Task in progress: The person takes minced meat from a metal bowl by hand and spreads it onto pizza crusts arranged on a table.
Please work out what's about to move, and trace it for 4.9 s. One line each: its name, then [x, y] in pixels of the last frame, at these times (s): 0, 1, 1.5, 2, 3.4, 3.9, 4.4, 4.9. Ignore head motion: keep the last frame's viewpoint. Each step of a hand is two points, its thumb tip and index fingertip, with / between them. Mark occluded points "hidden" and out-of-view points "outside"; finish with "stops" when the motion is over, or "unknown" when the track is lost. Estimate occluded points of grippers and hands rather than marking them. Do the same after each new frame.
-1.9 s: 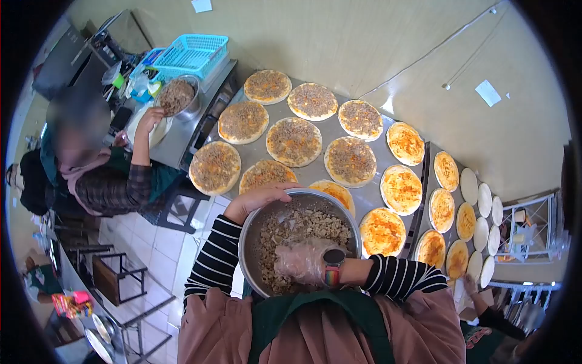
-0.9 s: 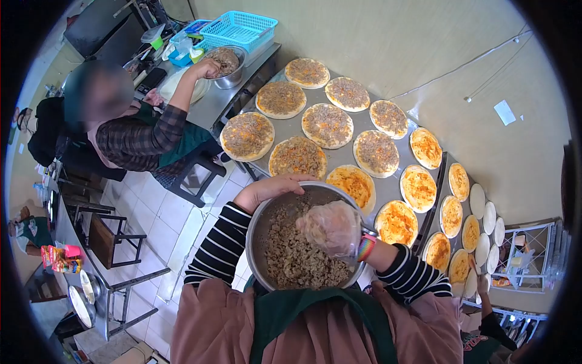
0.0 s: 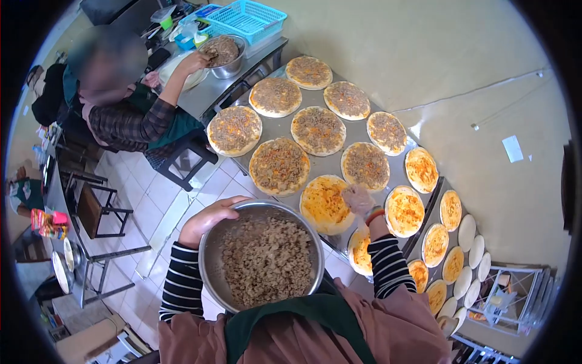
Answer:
metal bowl of minced meat: [261, 258] [231, 261] [229, 263] [229, 262] [229, 257] [231, 253] [246, 250] [248, 255]
left hand: [239, 215]/[256, 204] [201, 224]/[217, 210] [202, 224]/[218, 210] [201, 225]/[216, 211] [193, 226]/[206, 215] [200, 217]/[216, 207] [232, 204]/[250, 193] [237, 208]/[260, 199]
right hand: [343, 196]/[341, 197] [314, 206]/[311, 204] [318, 217]/[314, 215] [334, 205]/[332, 203] [313, 170]/[316, 168] [315, 160]/[316, 161] [281, 260]/[273, 234] [258, 272]/[242, 263]

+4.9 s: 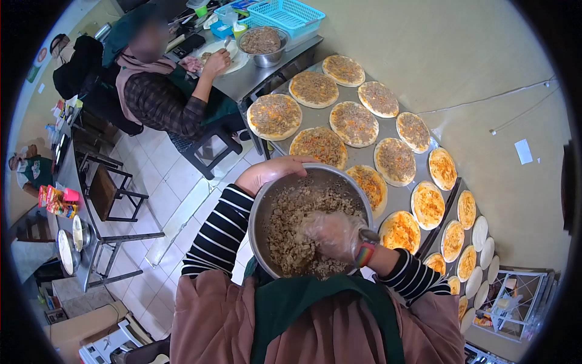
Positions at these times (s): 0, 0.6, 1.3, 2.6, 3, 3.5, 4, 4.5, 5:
metal bowl of minced meat: [310, 223] [309, 226] [307, 222] [291, 215] stops
left hand: [306, 174]/[325, 169] [302, 183]/[323, 170] [285, 189]/[300, 178] [257, 225]/[257, 210] [258, 230]/[258, 216] [256, 229]/[255, 215] [259, 225]/[258, 210] stops
right hand: [317, 243]/[302, 233] [323, 226]/[303, 219] [322, 225]/[316, 213] [373, 194]/[372, 193] [370, 170]/[367, 167] [379, 178]/[378, 176] [376, 178]/[375, 176] [382, 181]/[382, 180] [378, 205]/[378, 202]

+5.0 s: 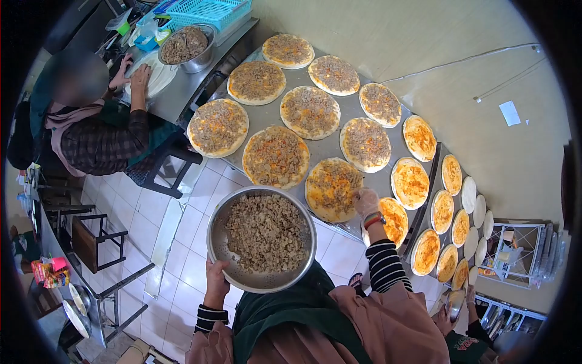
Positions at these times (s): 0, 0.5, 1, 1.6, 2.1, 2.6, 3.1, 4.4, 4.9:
metal bowl of minced meat: [262, 239] [257, 243] [258, 252] [271, 266] [270, 263] [277, 258] [295, 241] [309, 235] [301, 240]
left hand: [226, 263]/[222, 244] [220, 266]/[217, 247] [231, 281]/[223, 264] [249, 298]/[239, 281] [248, 294]/[238, 277] [253, 288]/[243, 271] [270, 271]/[261, 253] [283, 264]/[271, 243] [276, 268]/[266, 248]
right hand: [355, 199]/[354, 195] [338, 213]/[336, 208] [323, 202]/[321, 201] [324, 212]/[323, 211] [333, 218]/[333, 215] [337, 195]/[332, 193] [318, 242]/[309, 229] [321, 239]/[320, 233] [354, 190]/[350, 195]

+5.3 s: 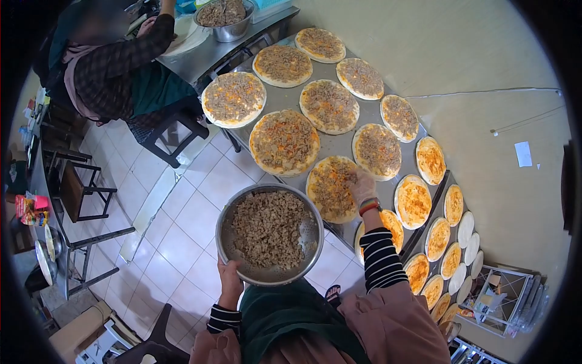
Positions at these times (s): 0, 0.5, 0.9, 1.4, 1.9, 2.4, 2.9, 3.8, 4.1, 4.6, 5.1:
metal bowl of minced meat: [270, 235] [262, 238] [258, 236] [259, 235] [260, 234] [262, 232] [264, 231] [279, 224] [297, 221] [308, 221] [307, 224]
left hand: [238, 262]/[230, 242] [232, 267]/[222, 246] [228, 268]/[219, 248] [229, 267]/[220, 248] [230, 265]/[221, 246] [233, 264]/[223, 244] [236, 263]/[225, 243] [248, 255]/[237, 235] [266, 252]/[256, 230] [275, 251]/[267, 227] [274, 253]/[267, 229]
right hand: [349, 180]/[350, 173] [330, 177]/[328, 173] [321, 195]/[317, 192] [323, 181]/[320, 179] [316, 201]/[319, 199] [331, 221]/[328, 217] [322, 209]/[319, 205] [358, 212]/[357, 205] [299, 244]/[302, 202] [311, 238]/[303, 220] [314, 236]/[309, 227]

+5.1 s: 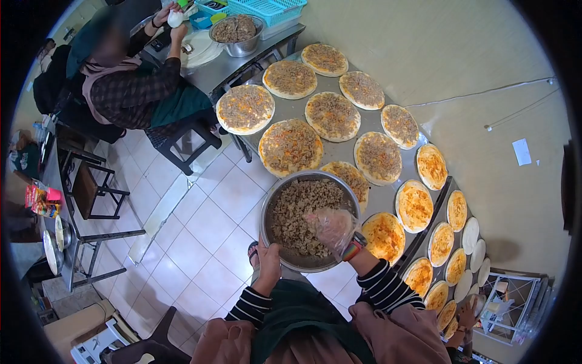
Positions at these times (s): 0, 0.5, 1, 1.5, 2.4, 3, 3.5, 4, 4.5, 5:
metal bowl of minced meat: [310, 221] [305, 225] [283, 226] [271, 230] [273, 229] [272, 230] [264, 231] [262, 228] [264, 230] [264, 233]
left hand: [279, 247]/[272, 225] [274, 250]/[269, 228] [253, 254]/[245, 234] [241, 260]/[232, 240] [244, 259]/[234, 239] [242, 259]/[234, 239] [237, 262]/[228, 244] stops
right hand: [314, 228]/[310, 220] [321, 224]/[320, 221] [354, 193]/[354, 189] [345, 212]/[343, 210] [361, 202]/[360, 202] [355, 189]/[356, 189] [333, 172]/[332, 171] [326, 195]/[323, 194] [344, 206]/[343, 202] [352, 185]/[353, 184]

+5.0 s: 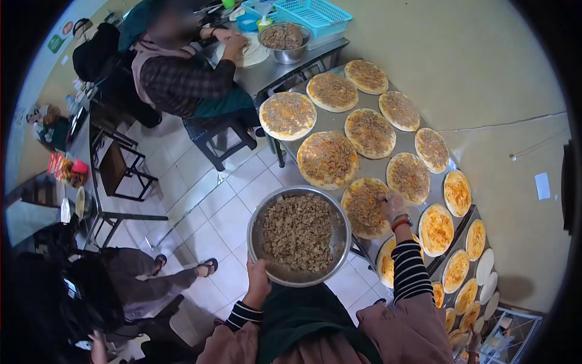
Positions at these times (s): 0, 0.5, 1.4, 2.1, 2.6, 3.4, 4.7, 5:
metal bowl of minced meat: [299, 237] [298, 235] [303, 235] [385, 242] [441, 241] [456, 219] [417, 188] [416, 186]
left hand: [269, 262]/[264, 242] [265, 259]/[260, 238] [269, 256]/[265, 231] [347, 245]/[353, 224] [415, 244]/[419, 228] [438, 218]/[439, 202] [397, 193]/[389, 177] [396, 193]/[388, 175]
right hand: [384, 202]/[386, 201] [383, 224]/[383, 223] [397, 206]/[395, 205] [362, 243]/[388, 217] [448, 240]/[447, 231] [461, 214]/[460, 209] [463, 177]/[461, 176] [455, 186]/[453, 183]

